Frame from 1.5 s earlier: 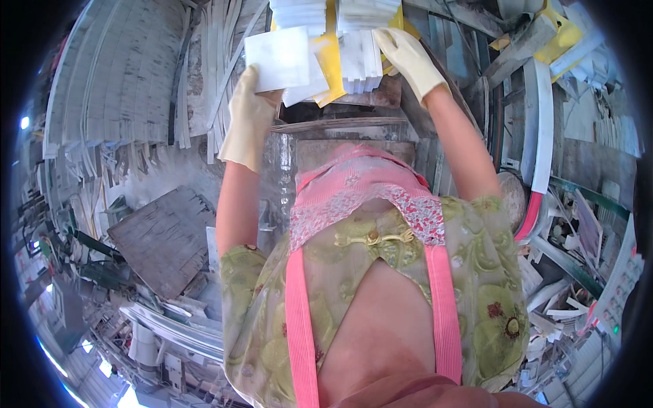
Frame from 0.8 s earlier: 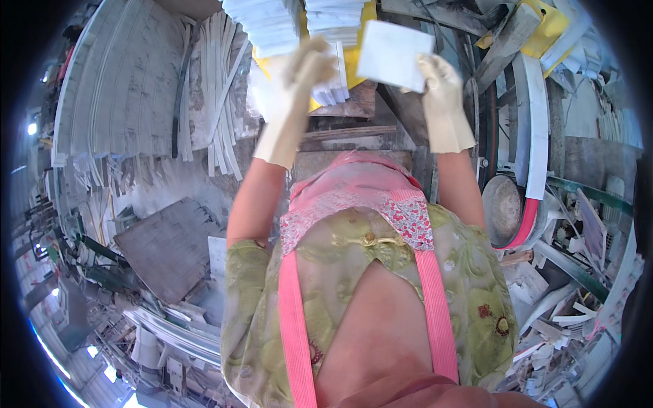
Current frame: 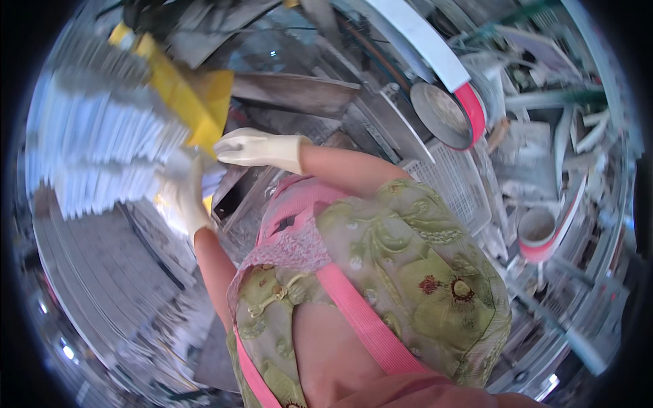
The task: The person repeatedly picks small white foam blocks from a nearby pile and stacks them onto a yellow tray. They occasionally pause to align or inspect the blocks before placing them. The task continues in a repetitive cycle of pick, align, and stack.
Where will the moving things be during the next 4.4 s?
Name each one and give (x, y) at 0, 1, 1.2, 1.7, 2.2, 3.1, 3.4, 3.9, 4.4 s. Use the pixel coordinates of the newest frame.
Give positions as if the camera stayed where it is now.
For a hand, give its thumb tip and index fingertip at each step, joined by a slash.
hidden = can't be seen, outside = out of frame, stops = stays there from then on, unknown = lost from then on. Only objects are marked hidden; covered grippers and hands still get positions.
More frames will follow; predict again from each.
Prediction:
small bunch of white tiles: hidden (440, 59) (434, 51) (326, 53) (199, 162) hidden hidden hidden hidden
small bunch of white tiles: hidden hidden hidden hidden hidden (414, 38) (415, 22) (397, 10) (322, 28)
left hand: (198, 155)/(160, 167) (193, 166)/(155, 181) (200, 161)/(158, 176) (200, 151)/(167, 165) (193, 145)/(166, 162) (196, 159)/(158, 177) (192, 160)/(159, 175) (203, 151)/(160, 175) (207, 143)/(162, 166)
right hand: (220, 153)/(215, 144) (435, 70)/(433, 46) (433, 59)/(428, 36) (336, 46)/(331, 47) (196, 159)/(192, 139) (416, 55)/(410, 29) (413, 34)/(408, 14) (399, 20)/outside (322, 19)/(319, 18)

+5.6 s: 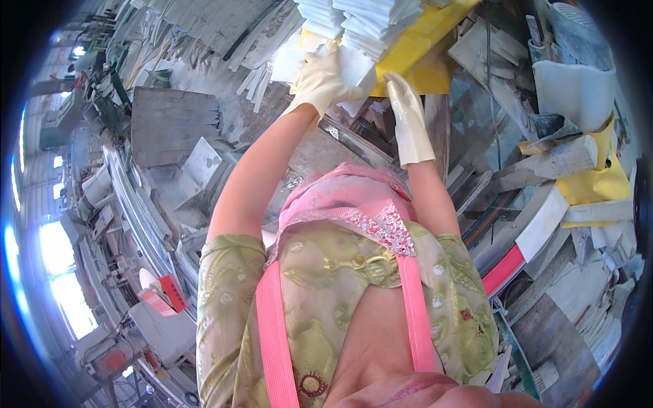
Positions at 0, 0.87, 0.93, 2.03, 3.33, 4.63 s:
stack of white square tiles: (351, 69) (340, 77) (341, 76) (349, 70) (326, 77) outside
left hand: (358, 97)/(328, 43) (329, 78)/(303, 82) (336, 79)/(302, 81) (358, 98)/(337, 41) (308, 91)/(314, 42) outside
right hand: (387, 82)/(385, 71) (369, 33)/(345, 42) (371, 33)/(347, 41) (360, 42)/(342, 46) (343, 72)/(326, 63) outside

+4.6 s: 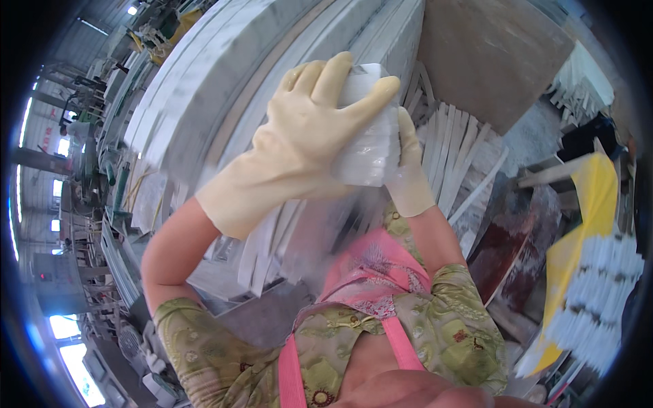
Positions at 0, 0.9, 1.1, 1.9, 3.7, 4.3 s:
stack of white square tiles: (364, 128) outside outside outside outside outside
left hand: (347, 157)/(395, 81) (318, 0)/outside (322, 1)/outside (333, 15)/outside (260, 27)/(257, 11) (260, 26)/(257, 10)
right hand: (399, 104)/(360, 95) (355, 10)/(365, 14) outside/(380, 2) outside outside outside

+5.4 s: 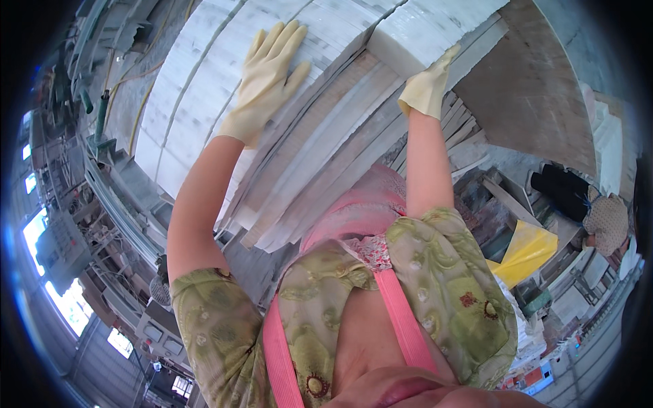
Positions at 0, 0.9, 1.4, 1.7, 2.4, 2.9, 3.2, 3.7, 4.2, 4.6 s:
left hand: (307, 60)/(303, 28) (301, 60)/(300, 30) (291, 49)/(291, 18) (328, 47)/(337, 24) (365, 273)/(366, 269) (384, 309)/(377, 300) (403, 342)/(410, 337) (435, 342)/(434, 337) (447, 336)/(445, 329) (447, 342)/(445, 336)
right hand: (449, 44)/(451, 33) (474, 21)/(472, 13) (470, 34)/(495, 23) (398, 214)/(412, 202) (355, 295)/(355, 294) (367, 316)/(364, 309) (403, 344)/(403, 336) (422, 347)/(420, 342) (435, 346)/(443, 351) (441, 349)/(448, 350)

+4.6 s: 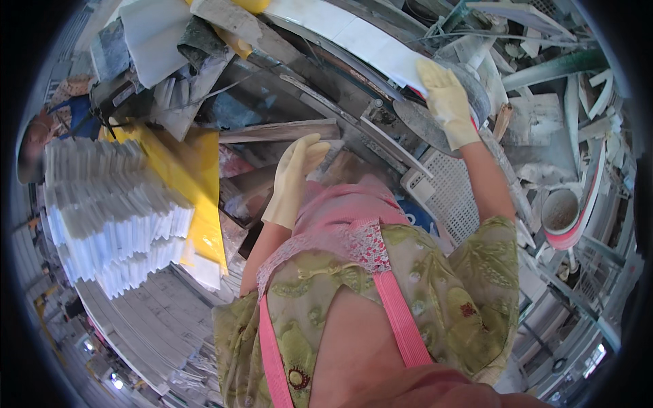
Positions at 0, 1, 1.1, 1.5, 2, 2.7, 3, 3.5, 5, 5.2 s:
small bunch of white tiles: (426, 78) (391, 52) (326, 87) (202, 229) (202, 223) (210, 216) (209, 216) (207, 219) (191, 227) (195, 229)
white square tile: (205, 270) (205, 270) (208, 270) (191, 281) (199, 288) (200, 290) (202, 295) (205, 281) (213, 253) (203, 248)
left hand: (300, 141)/(315, 138) (224, 279)/(203, 274) (224, 277)/(205, 272) (203, 287)/(203, 279) (212, 294)/(210, 280) (212, 295)/(212, 282) (210, 300)/(213, 285) (196, 284)/(207, 273) (203, 254)/(203, 239) (194, 248)/(192, 234)
right hand: (429, 89)/(418, 64) (377, 60)/(386, 45) (324, 92)/(334, 78) (201, 233)/(205, 219) (200, 230)/(205, 215) (211, 223)/(213, 208) (210, 223)/(212, 208) (209, 228)/(210, 212) (196, 237)/(199, 227) (198, 241)/(201, 229)

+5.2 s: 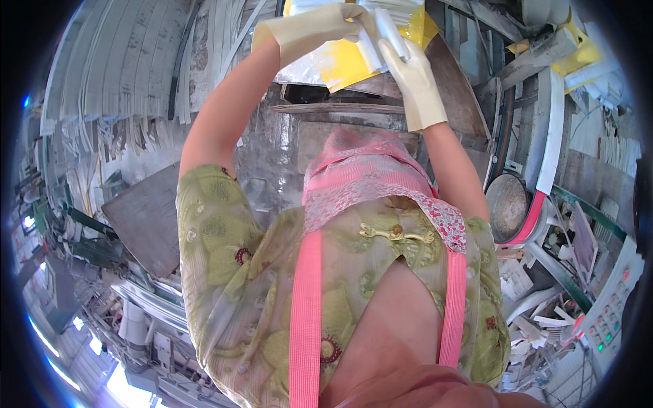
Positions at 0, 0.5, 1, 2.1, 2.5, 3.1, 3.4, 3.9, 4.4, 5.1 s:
small bunch of white tiles: (391, 35) (360, 41) (335, 39) (338, 39) (353, 52) (360, 39) (374, 51) (351, 50) (376, 52) (367, 50)
small bunch of white tiles: hidden hidden (542, 184) (544, 158) (502, 103) (385, 49) hidden hidden hidden hidden
white square tile: hidden hidden hidden hidden hidden hidden (553, 140) (546, 126) (547, 155) (549, 139)
left hand: (358, 36)/(370, 29) (390, 47)/(367, 40) (342, 36)/(327, 30) (355, 43)/(333, 42) (356, 48)/(339, 50) (377, 41)/(351, 30) (389, 46)/(356, 29) (363, 43)/(329, 29) (392, 44)/(358, 29) (382, 43)/(354, 29)
right hand: (382, 42)/(381, 40) (355, 77)/(363, 50) (533, 196)/(547, 186) (540, 155)/(550, 146) (512, 106)/(506, 95) (397, 65)/(391, 42) (545, 109)/(550, 109) (538, 91)/(550, 87) (544, 140)/(552, 125) (540, 145)/(552, 132)

